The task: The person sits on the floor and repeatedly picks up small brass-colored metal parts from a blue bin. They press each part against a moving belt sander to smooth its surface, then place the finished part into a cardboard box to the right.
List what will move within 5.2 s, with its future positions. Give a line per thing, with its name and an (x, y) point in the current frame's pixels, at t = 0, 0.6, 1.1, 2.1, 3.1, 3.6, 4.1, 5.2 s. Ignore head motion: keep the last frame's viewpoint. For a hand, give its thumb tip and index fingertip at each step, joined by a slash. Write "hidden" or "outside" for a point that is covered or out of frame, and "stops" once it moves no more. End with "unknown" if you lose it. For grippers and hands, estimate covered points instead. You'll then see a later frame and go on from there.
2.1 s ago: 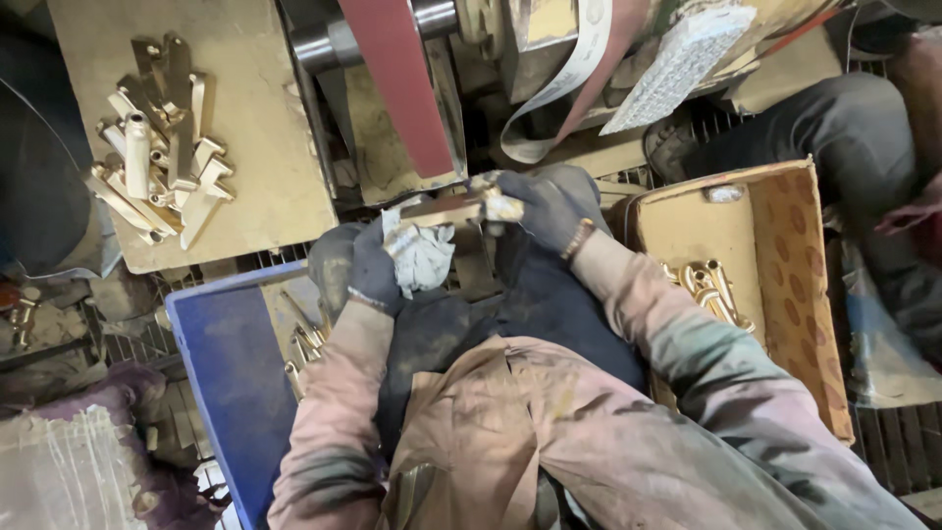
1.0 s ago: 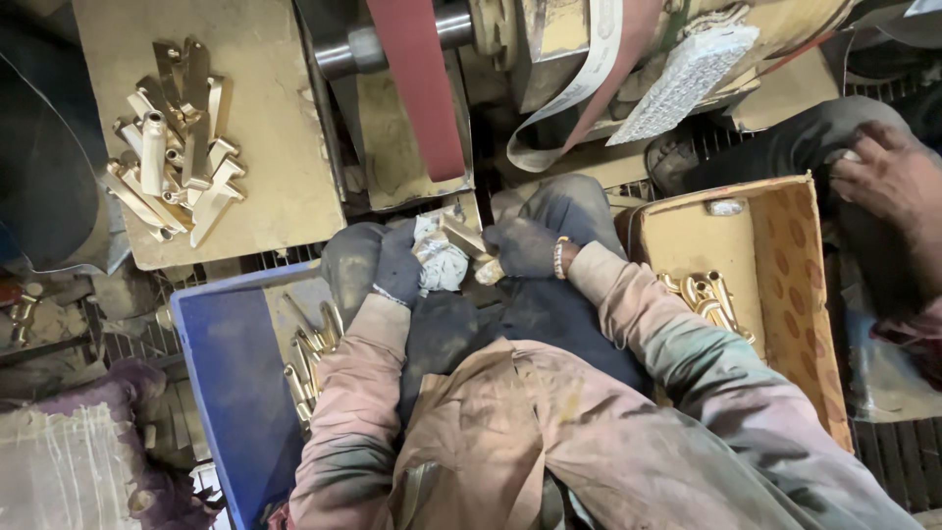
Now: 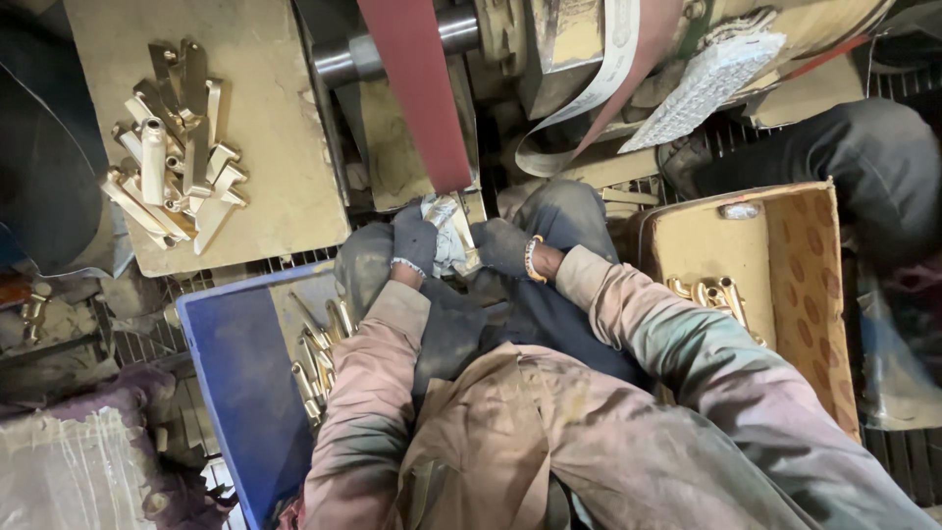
brass handle piece: (461, 224) (475, 268) (460, 297) hidden hidden hidden hidden hidden
brass handle piece: (213, 218) (213, 218) (213, 218) (213, 218) (213, 218) (222, 229) (235, 249) (468, 308)
pale blue-grey rag: (447, 241) (455, 281) (445, 312) (363, 400) (237, 314) (256, 304) (275, 295) (431, 355)
left hand: (446, 210)/(452, 203) (472, 282)/(460, 250) (466, 317)/(447, 284) (337, 386)/(342, 393) (237, 301)/(218, 308) (220, 263)/(209, 267) (234, 283)/(228, 287) (392, 311)/(384, 286)
right hand: (482, 253)/(474, 245) (482, 273)/(477, 259) (472, 311)/(461, 285) (465, 293)/(471, 271) (460, 290)/(469, 270) (455, 288)/(453, 265) (458, 287)/(452, 264) (513, 309)/(497, 275)

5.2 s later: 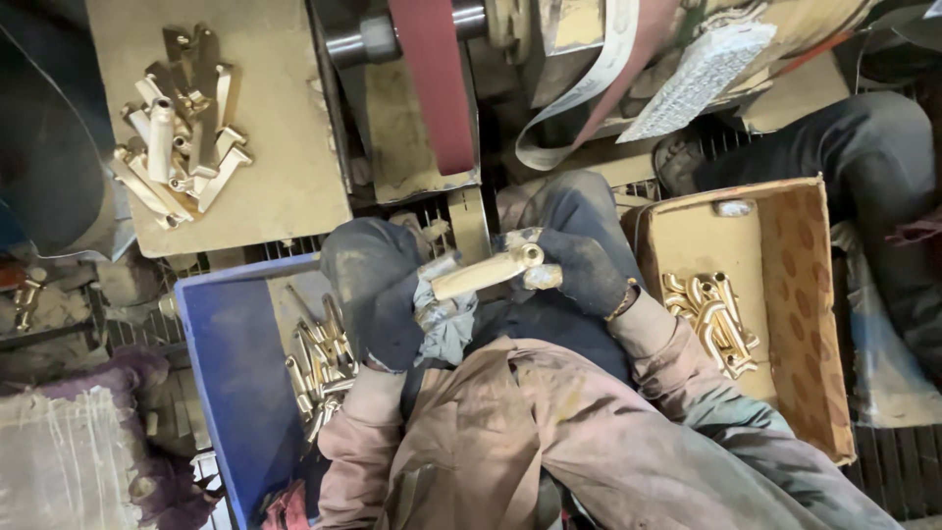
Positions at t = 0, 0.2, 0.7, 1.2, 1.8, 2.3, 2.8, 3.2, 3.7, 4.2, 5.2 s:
brass handle piece: (483, 272) (484, 258) (451, 185) (441, 176) (443, 176) (500, 272) (508, 289) (506, 279) (458, 198) (446, 186) (501, 188)
pale blue-grey rag: (445, 319) (447, 306) (432, 243) (433, 232) (435, 226) (462, 324) (462, 333) (462, 330) (441, 254) (438, 240) (474, 230)
left hand: (407, 275)/(401, 250) (423, 273)/(421, 250) (426, 216)/(424, 193) (410, 203)/(414, 197) (416, 197)/(421, 192) (457, 311)/(460, 279) (459, 322)/(457, 284) (465, 311)/(458, 272) (428, 225)/(429, 204) (416, 206)/(421, 201) (465, 199)/(472, 193)
right hand: (527, 272)/(512, 240) (531, 250)/(509, 230) (491, 182)/(482, 175) (479, 171)/(475, 172) (478, 167)/(473, 166) (538, 270)/(529, 234) (550, 303)/(539, 255) (545, 283)/(532, 244) (496, 190)/(487, 181) (483, 175)/(479, 174) (521, 213)/(536, 184)

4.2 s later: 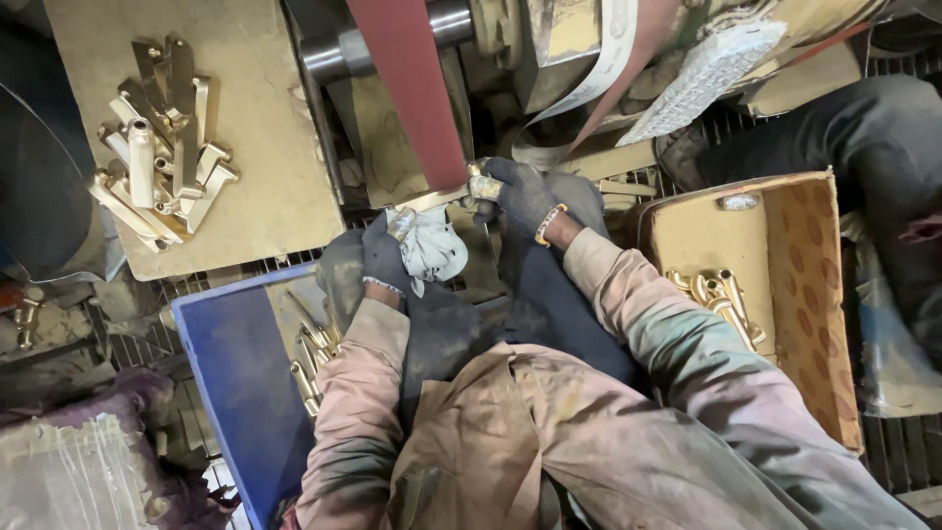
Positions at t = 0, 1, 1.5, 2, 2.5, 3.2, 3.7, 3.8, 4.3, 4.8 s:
brass handle piece: (434, 199) (490, 197) (477, 191) (458, 187) (468, 196) (470, 191) (473, 184) (473, 183) (461, 193) (494, 238)
pale blue-grey rag: (431, 247) (468, 235) (462, 227) (449, 222) (458, 229) (464, 227) (465, 221) (468, 220) (453, 225) (462, 277)
left hand: (407, 214)/(412, 208) (456, 204)/(464, 197) (441, 200)/(446, 191) (422, 199)/(432, 185) (445, 212)/(445, 201) (445, 207)/(446, 198) (441, 213)/(437, 201) (446, 210)/(443, 200) (433, 202)/(434, 193) (455, 240)/(461, 228)
right hand: (473, 182)/(469, 181) (513, 223)/(528, 191) (496, 197)/(511, 184) (479, 190)/(485, 175) (490, 194)/(491, 193) (501, 193)/(498, 188) (505, 182)/(498, 189) (506, 184)/(501, 191) (485, 186)/(480, 187) (539, 267)/(537, 236)

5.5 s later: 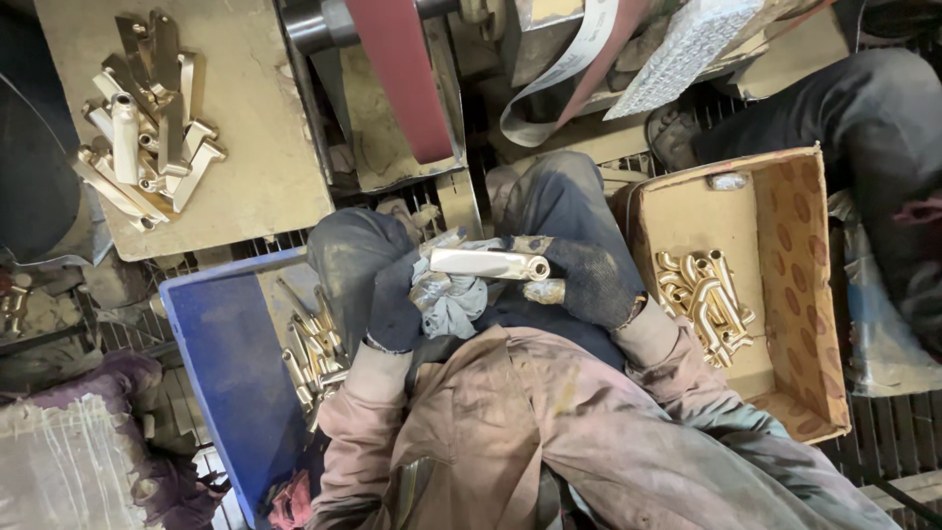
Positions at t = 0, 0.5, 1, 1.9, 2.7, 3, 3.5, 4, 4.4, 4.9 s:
brass handle piece: (487, 264) (487, 269) (459, 210) (451, 197) (462, 176) (461, 171) (437, 227) (368, 276) (280, 325) hidden
pale blue-grey rag: (449, 300) (452, 299) (434, 241) (434, 224) (450, 217) (448, 215) (421, 257) (365, 307) (301, 350) (363, 363)
left hand: (437, 270)/(437, 234) (456, 279)/(458, 244) (440, 217)/(440, 195) (433, 184)/(435, 177) (432, 180)/(439, 176) (429, 181)/(437, 175) (396, 220)/(406, 208) (313, 279)/(323, 254) (253, 351)/(249, 341) (350, 338)/(353, 338)
right hand: (528, 292)/(519, 243) (506, 305)/(502, 259) (464, 252)/(465, 220) (461, 232)/(458, 219) (470, 193)/(487, 165) (465, 182)/(486, 168) (467, 269)/(454, 215) (470, 264)/(465, 236) (468, 259)/(473, 242) (464, 259)/(475, 241)

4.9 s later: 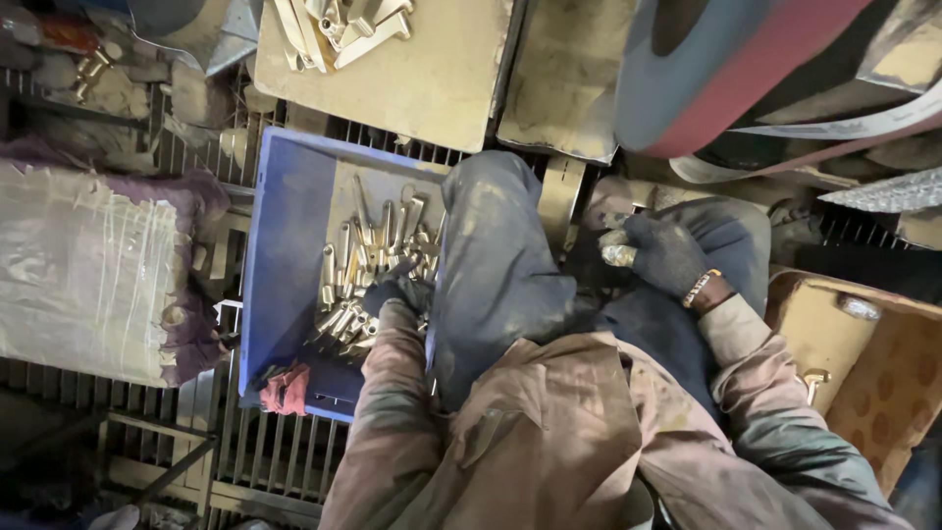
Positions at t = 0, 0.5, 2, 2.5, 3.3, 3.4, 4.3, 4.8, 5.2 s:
brass handle piece: (309, 32) (309, 32) (309, 32) (304, 36) (333, 81) (333, 77) (370, 167) (594, 276) (668, 284)
pale blue-grey rag: (415, 291) (421, 274) (308, 103) hidden hidden hidden (356, 222) (507, 294) (575, 299)
left hand: (415, 263)/(415, 263) (401, 255)/(400, 251) (320, 103)/(310, 83) (323, 83)/(314, 85) (359, 137)/(357, 143) (360, 138)/(359, 143) (330, 200)/(335, 191) (503, 261)/(516, 249) (573, 257)/(576, 235)
right hand: (606, 253)/(621, 240) (603, 256)/(614, 238) (604, 243)/(616, 230) (603, 236)/(617, 229) (607, 229)/(618, 222) (607, 231)/(619, 224) (620, 239)/(625, 228) (643, 305)/(648, 246) (700, 302)/(698, 261)

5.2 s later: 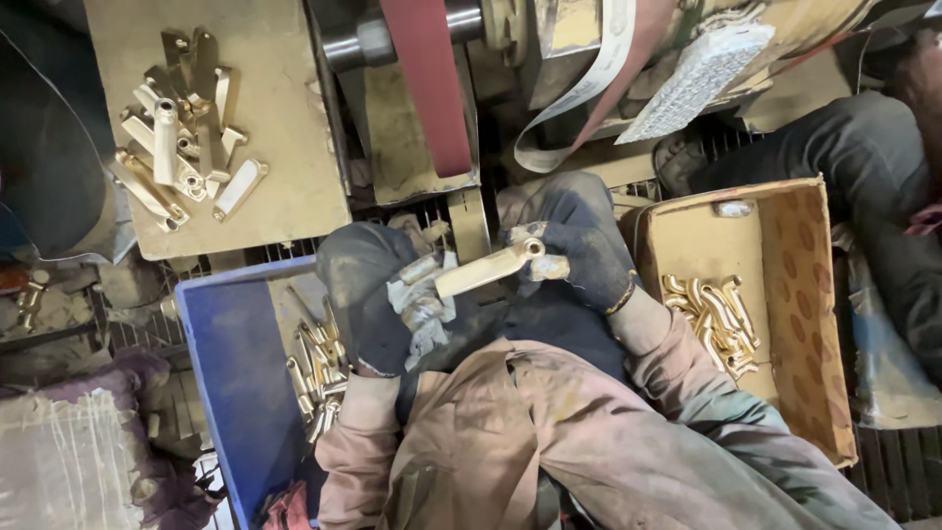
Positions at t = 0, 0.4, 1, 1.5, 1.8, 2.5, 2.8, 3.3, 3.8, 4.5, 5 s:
brass handle piece: (487, 268) (479, 275) (463, 260) (441, 188) (440, 186) (439, 180) (468, 241) (492, 290) (491, 263) (485, 180) (457, 183)
pale blue-grey rag: (424, 315) (436, 327) (427, 316) (413, 232) (409, 224) (414, 222) (440, 297) (444, 340) (445, 302) (458, 218) (437, 217)
left hand: (404, 281)/(398, 263) (406, 295)/(414, 275) (392, 278)/(390, 259) (403, 209)/(407, 191) (397, 200)/(401, 190) (402, 198)/(409, 185) (433, 271)/(450, 246) (448, 323)/(438, 287) (420, 280)/(421, 263) (443, 192)/(453, 183) (416, 200)/(426, 185)
right hand: (529, 269)/(517, 235) (519, 268)/(505, 231) (503, 260)/(490, 226) (478, 184)/(470, 178) (473, 178)/(467, 177) (477, 175)/(470, 169) (512, 216)/(495, 196) (528, 296)/(513, 253) (524, 285)/(517, 242) (512, 191)/(522, 176) (477, 185)/(487, 168)

